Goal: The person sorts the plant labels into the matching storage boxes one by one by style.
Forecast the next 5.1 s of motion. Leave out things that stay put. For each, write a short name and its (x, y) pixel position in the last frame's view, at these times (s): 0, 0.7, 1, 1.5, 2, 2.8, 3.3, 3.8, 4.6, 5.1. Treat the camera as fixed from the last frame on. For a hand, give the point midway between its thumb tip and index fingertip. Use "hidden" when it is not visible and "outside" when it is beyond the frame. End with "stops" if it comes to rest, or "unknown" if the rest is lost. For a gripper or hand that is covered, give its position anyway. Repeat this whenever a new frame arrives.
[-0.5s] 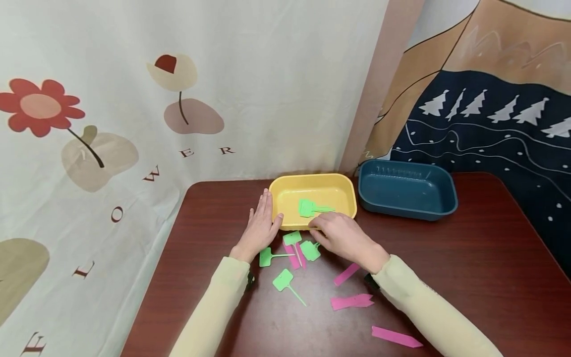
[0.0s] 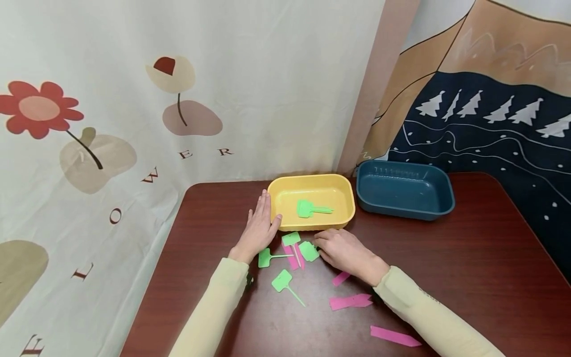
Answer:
green T-shaped plant label: (308, 250) (322, 262) (322, 261) (323, 258) (323, 257) (324, 245) (316, 230) (307, 215) (302, 208) (303, 207)
green T-shaped plant label: (311, 256) (325, 268) (324, 266) (324, 263) stops
right hand: (308, 248) (324, 255) (326, 257) (330, 256) (330, 256) (330, 248) (323, 232) (316, 217) (309, 208) (308, 207)

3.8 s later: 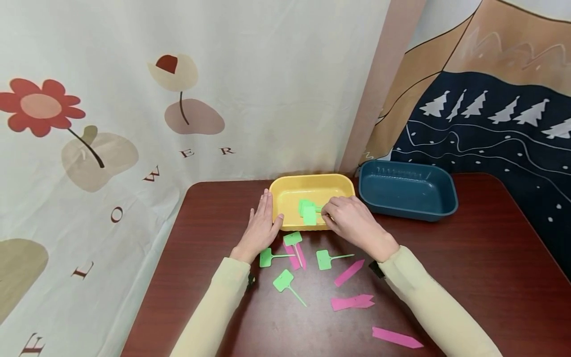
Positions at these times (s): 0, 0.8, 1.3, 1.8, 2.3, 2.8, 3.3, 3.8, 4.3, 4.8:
right hand: (318, 217) (311, 208) (310, 207) (312, 206) (310, 214) (328, 242) (334, 257) stops

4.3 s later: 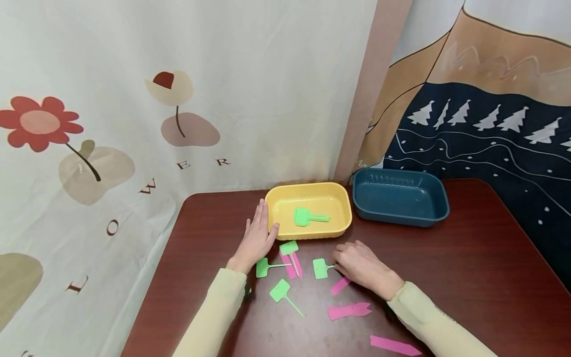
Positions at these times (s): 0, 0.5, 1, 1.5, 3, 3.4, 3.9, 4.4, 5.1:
green T-shaped plant label: (320, 268) (321, 268) (317, 266) (315, 261) (307, 222) (305, 214) (300, 217) stops
right hand: (328, 267) (329, 266) (328, 265) (325, 260) (319, 225) (315, 216) (312, 214) (310, 214) (309, 210)

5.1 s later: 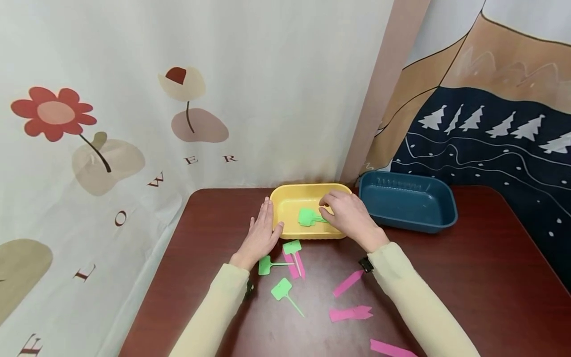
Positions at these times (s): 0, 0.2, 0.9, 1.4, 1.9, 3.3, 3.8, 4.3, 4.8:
green T-shaped plant label: (265, 266) (265, 266) (265, 266) (265, 266) (265, 266) (264, 269) (275, 262) (301, 247) (317, 230)
left hand: (269, 212) (268, 212) (268, 211) (259, 218) (238, 230) (234, 237) (248, 232) (268, 227) (271, 227)
right hand: (314, 210) (317, 215) (324, 237) (314, 247) (283, 260) (278, 262) (291, 260) (316, 250) (332, 235)

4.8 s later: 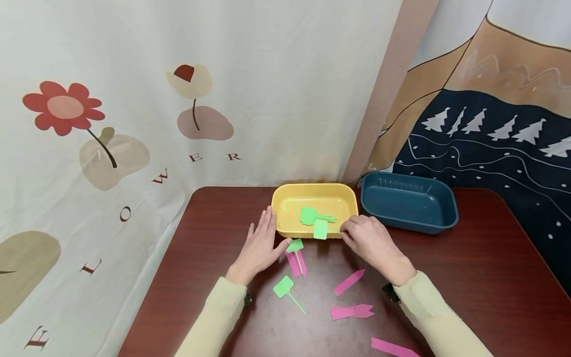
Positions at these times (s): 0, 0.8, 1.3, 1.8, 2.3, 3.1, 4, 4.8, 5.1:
green T-shaped plant label: (320, 229) (306, 214) stops
right hand: (335, 234) (321, 215) (318, 216) (319, 215) (319, 220) (302, 261) (293, 262) (305, 261) (310, 263)

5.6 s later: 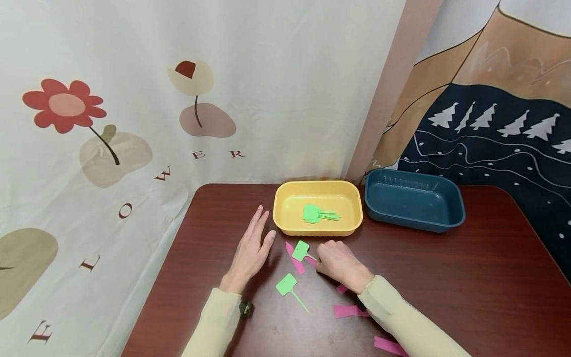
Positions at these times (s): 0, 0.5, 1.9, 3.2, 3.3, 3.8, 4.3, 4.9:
green T-shaped plant label: (301, 251) (302, 252) (307, 242) (311, 209) (311, 210) stops
left hand: (263, 222) (262, 222) (273, 223) (274, 226) unknown
right hand: (317, 265) (318, 267) (317, 250) (324, 214) (325, 215) (323, 211) (325, 217) (336, 237)

